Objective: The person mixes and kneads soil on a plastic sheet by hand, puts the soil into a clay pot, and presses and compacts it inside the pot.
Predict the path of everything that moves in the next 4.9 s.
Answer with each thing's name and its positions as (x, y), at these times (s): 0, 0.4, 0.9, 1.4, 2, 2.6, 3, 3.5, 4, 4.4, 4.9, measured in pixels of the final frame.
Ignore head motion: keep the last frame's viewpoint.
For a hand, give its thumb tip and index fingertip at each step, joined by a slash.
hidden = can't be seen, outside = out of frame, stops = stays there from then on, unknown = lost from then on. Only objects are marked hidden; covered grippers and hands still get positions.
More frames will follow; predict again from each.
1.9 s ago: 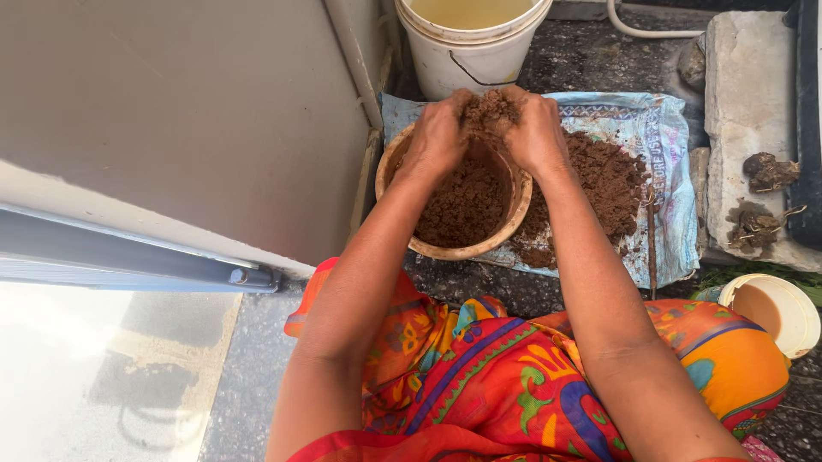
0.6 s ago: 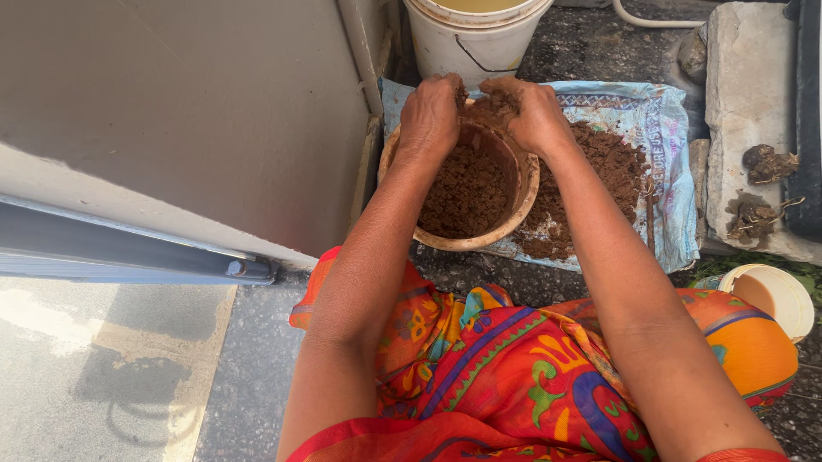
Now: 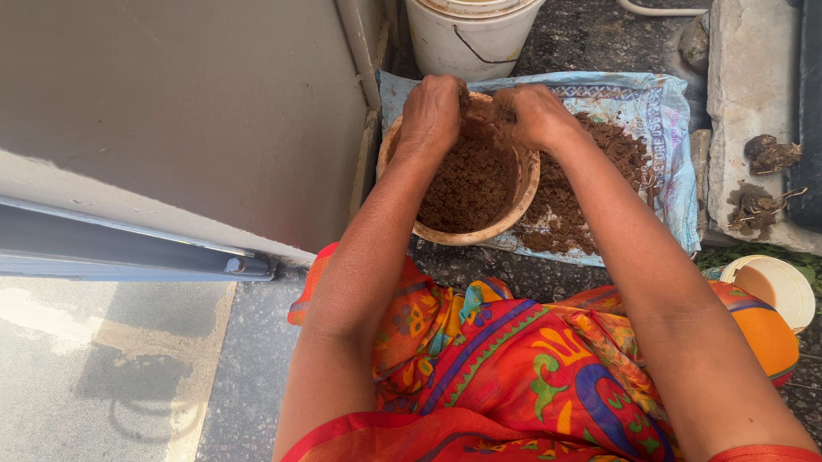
clump of moist brown soil: (488, 110) (483, 148) (452, 124) (441, 107) (437, 115) (450, 156) (470, 145) (477, 119) (472, 106) (480, 110) hidden
left hand: (439, 103)/(451, 99) (427, 120)/(437, 113) (423, 130)/(427, 115) (417, 117)/(423, 109) (413, 131)/(415, 121) (427, 162)/(426, 147) (434, 169)/(443, 157) (452, 142)/(456, 132) (453, 130)/(461, 85) (451, 125)/(465, 83) (517, 124)/(522, 106)
right hand: (509, 140)/(494, 120) (499, 158)/(495, 143) (464, 139)/(452, 108) (459, 116)/(434, 88) (456, 116)/(437, 97) (466, 161)/(455, 145) (487, 154)/(491, 158) (491, 128)/(475, 99) (468, 128)/(471, 108) (492, 113)/(493, 111) (558, 102)/(554, 91)

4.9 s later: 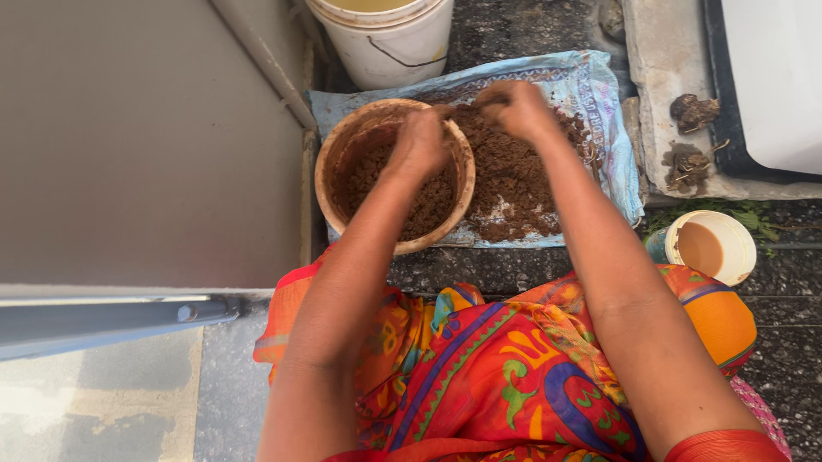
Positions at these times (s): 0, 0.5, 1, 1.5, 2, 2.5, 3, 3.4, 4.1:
clump of moist brown soil: hidden (534, 202) (519, 193) (515, 194) (513, 200) (506, 198) (560, 174) (562, 165) (469, 146)
left hand: (447, 142)/(449, 123) (524, 210)/(512, 184) (511, 227)/(498, 194) (496, 219)/(493, 180) (486, 217)/(501, 179) (490, 200)/(504, 168) (541, 190)/(543, 141) (552, 193)/(550, 135) (451, 158)/(460, 126)
right hand: (485, 111)/(480, 100) (560, 168)/(575, 151) (527, 174)/(535, 164) (531, 184)/(546, 172) (511, 185)/(519, 177) (506, 191)/(512, 197) (556, 134)/(547, 149) (559, 110)/(542, 120) (468, 147)/(467, 117)

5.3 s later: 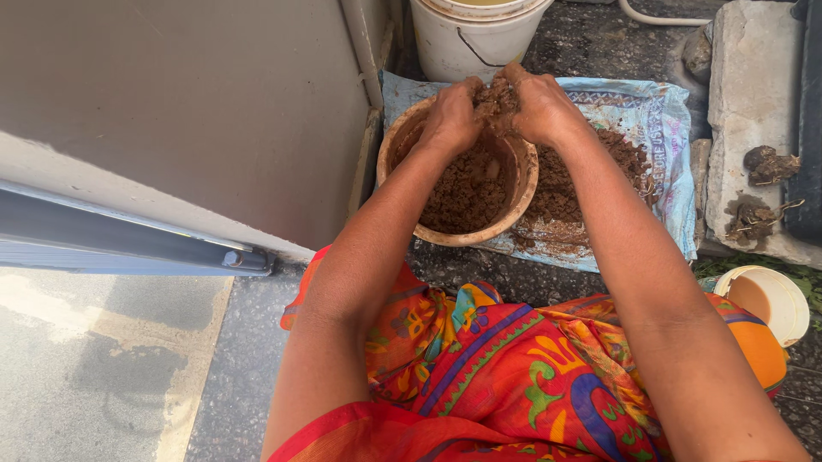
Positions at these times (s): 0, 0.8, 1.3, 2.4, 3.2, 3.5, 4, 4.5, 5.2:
clump of moist brown soil: (497, 103) (509, 99) (503, 86) (467, 103) (437, 129) (434, 135) (443, 154) (481, 153) (503, 128)
left hand: (478, 128)/(475, 82) (485, 117)/(482, 97) (478, 92)/(478, 67) (434, 121)/(431, 99) (410, 148)/(412, 136) (407, 129)/(410, 122) (411, 143)/(416, 130) (454, 148)/(457, 141) (471, 158)/(479, 149)
right hand: (507, 130)/(504, 78) (522, 115)/(525, 74) (515, 102)/(509, 74) (464, 113)/(471, 89) (434, 149)/(436, 116) (424, 159)/(426, 128) (443, 161)/(447, 146) (498, 176)/(496, 167) (516, 130)/(511, 124)

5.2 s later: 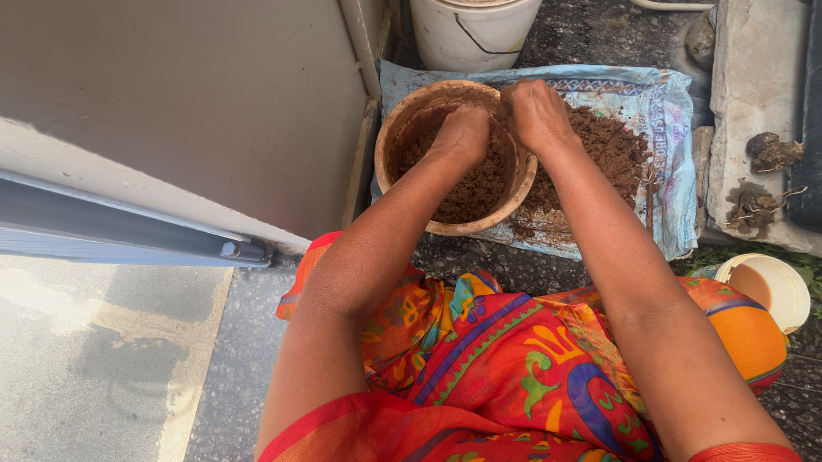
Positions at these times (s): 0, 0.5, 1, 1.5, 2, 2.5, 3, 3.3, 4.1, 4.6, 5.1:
clump of moist brown soil: (503, 110) (499, 107) (488, 99) (483, 99) (485, 93) (488, 92) (484, 93) (491, 90) (484, 106) (486, 113) (481, 105)
left hand: (471, 141)/(480, 132) (466, 118)/(473, 114) (445, 107)/(450, 102) (446, 118)/(450, 110) (449, 92)/(457, 92) (447, 105)/(452, 91) (468, 92)/(456, 97) (460, 100)/(455, 100) (446, 122)/(445, 111) (448, 119)/(442, 117) (440, 108)/(448, 103)
right hand: (516, 112)/(512, 107) (517, 113)/(506, 103) (513, 108)/(495, 88) (497, 92)/(487, 84) (487, 101)/(490, 101) (501, 98)/(487, 90) (482, 74)/(481, 91) (483, 97)/(488, 91) (502, 120)/(499, 103) (506, 118)/(492, 104) (503, 109)/(490, 104)

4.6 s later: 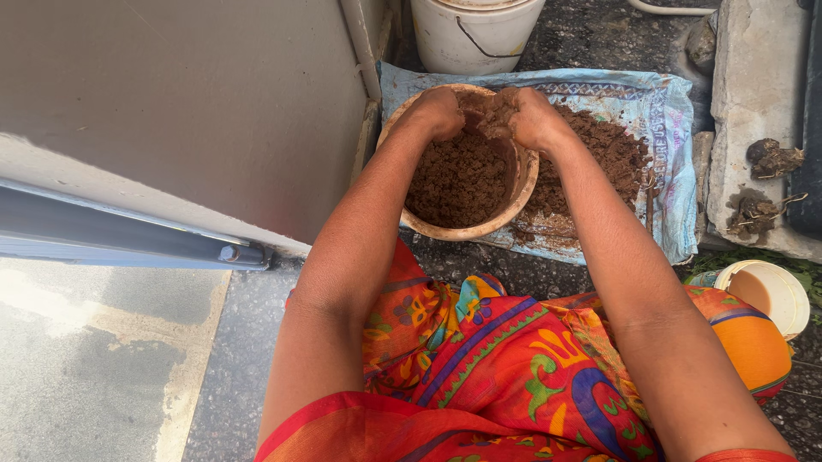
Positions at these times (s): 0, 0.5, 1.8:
clump of moist brown soil: (491, 115) (487, 108) (476, 106)
left hand: (453, 121)/(447, 120) (445, 111)/(453, 106) (468, 136)/(466, 117)
right hand: (511, 121)/(497, 107) (508, 112)/(496, 108) (480, 116)/(481, 103)

